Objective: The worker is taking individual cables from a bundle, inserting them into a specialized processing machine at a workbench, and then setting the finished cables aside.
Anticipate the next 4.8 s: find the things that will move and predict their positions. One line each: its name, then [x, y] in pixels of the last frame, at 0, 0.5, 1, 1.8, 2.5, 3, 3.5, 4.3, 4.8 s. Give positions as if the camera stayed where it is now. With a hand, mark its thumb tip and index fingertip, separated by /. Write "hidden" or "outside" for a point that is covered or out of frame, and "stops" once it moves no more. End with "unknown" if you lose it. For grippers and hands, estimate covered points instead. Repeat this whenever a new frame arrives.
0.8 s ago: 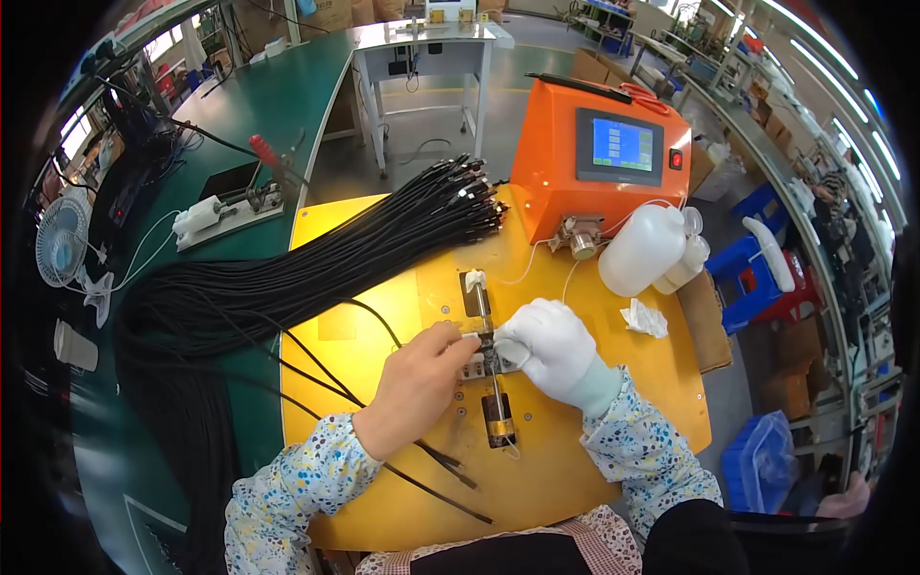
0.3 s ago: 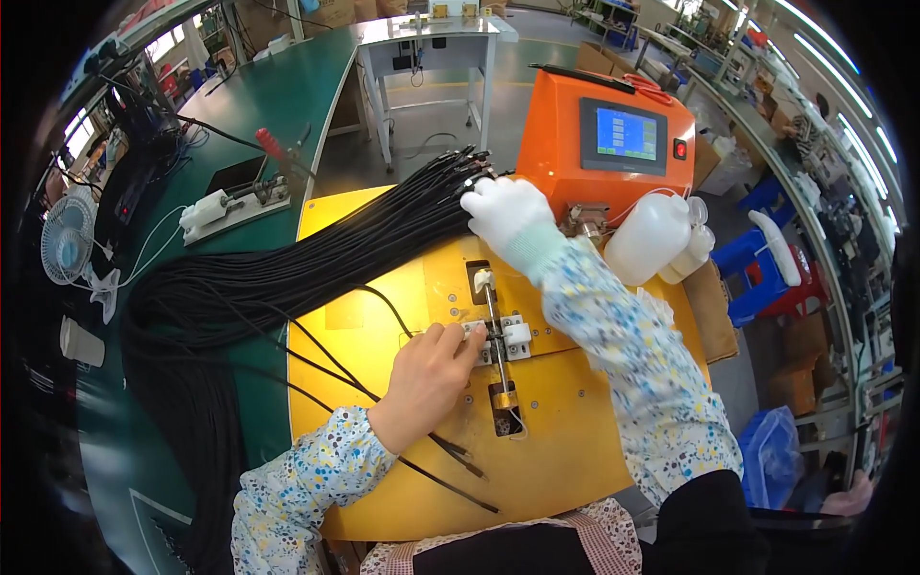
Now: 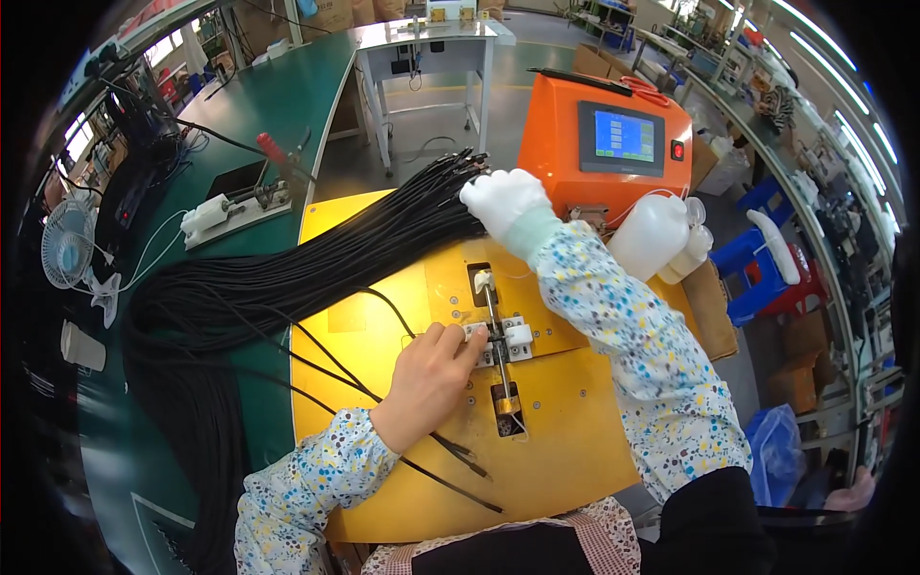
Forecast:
black cable with connector: [388, 305] [393, 297] [344, 350] stops
black cable with connector: hidden [400, 288] [361, 325] [362, 327] [359, 328] [359, 325] [360, 356] stops
left hand: [460, 364]/[480, 333] [450, 351]/[458, 328] [479, 377]/[478, 360] [454, 365]/[480, 335] [452, 367]/[476, 335] [450, 352]/[454, 339] [464, 362]/[469, 301] [486, 361]/[480, 368] [479, 363]/[474, 364]
right hand: [481, 208]/[478, 204] [528, 290]/[527, 276] [504, 361]/[504, 351] [520, 335]/[519, 329] [458, 204]/[452, 198] [465, 217]/[462, 213] [487, 318]/[483, 305] [510, 355]/[508, 351] [511, 349]/[507, 341]

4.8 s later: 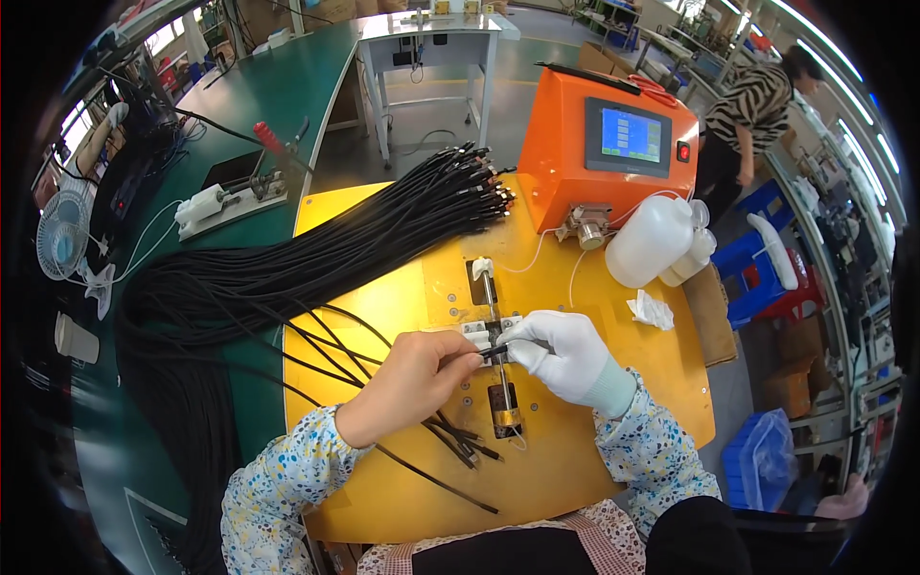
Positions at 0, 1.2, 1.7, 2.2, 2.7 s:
black cable with connector: [359, 322] [360, 321] [356, 321] [360, 321] [358, 343]
black cable with connector: hidden hidden hidden [402, 289] [361, 322]
left hand: [478, 363]/[473, 364] [455, 365]/[480, 335] [449, 356]/[468, 329] [451, 382]/[465, 361] [453, 364]/[474, 339]
right hand: [511, 350]/[507, 342] [435, 210]/[434, 201] [474, 216]/[471, 210] [516, 306]/[506, 291] [508, 341]/[513, 336]

